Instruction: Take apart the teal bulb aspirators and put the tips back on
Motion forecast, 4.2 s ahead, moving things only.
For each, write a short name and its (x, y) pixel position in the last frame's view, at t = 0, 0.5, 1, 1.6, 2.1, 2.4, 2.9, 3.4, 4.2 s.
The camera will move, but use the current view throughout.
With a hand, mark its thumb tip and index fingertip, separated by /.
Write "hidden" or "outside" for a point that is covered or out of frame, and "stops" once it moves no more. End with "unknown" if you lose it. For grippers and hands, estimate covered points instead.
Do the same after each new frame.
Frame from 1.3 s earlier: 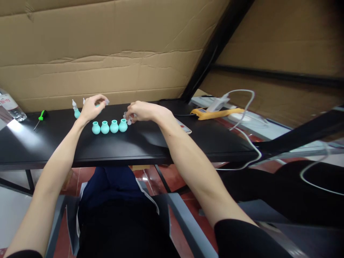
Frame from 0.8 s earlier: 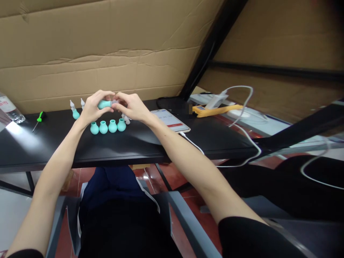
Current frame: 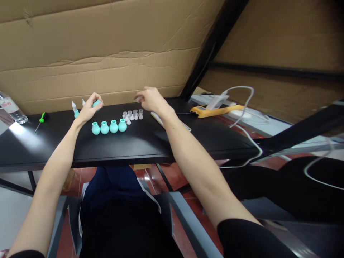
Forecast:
teal aspirator bulb: (97, 104) (102, 117) (101, 118) (101, 118) (101, 118) hidden hidden hidden hidden
clear plastic collar: (136, 109) (145, 111) (144, 112) (144, 112) (144, 112) hidden hidden hidden hidden
teal aspirator bulb with clear collar: hidden hidden (88, 115) (94, 114) (99, 112) (102, 111) (104, 118) (106, 108) (107, 108)
white aspirator tip: (84, 102) (84, 102) (89, 103) (94, 105) (95, 96) (110, 107) (113, 111) (117, 104) (117, 103)
left hand: (105, 104)/(100, 103) (104, 118)/(103, 112) (96, 101)/(97, 100) (94, 110)/(96, 103) (100, 99)/(100, 95) (112, 109)/(110, 97) (112, 116)/(117, 104) (110, 109)/(112, 103) (114, 111)/(112, 98)
right hand: (139, 100)/(132, 100) (149, 113)/(140, 112) (146, 104)/(135, 99) (141, 97)/(134, 97) (129, 94)/(123, 96) (109, 112)/(107, 110) (111, 114)/(109, 118) (111, 108)/(112, 110) (109, 108)/(110, 108)

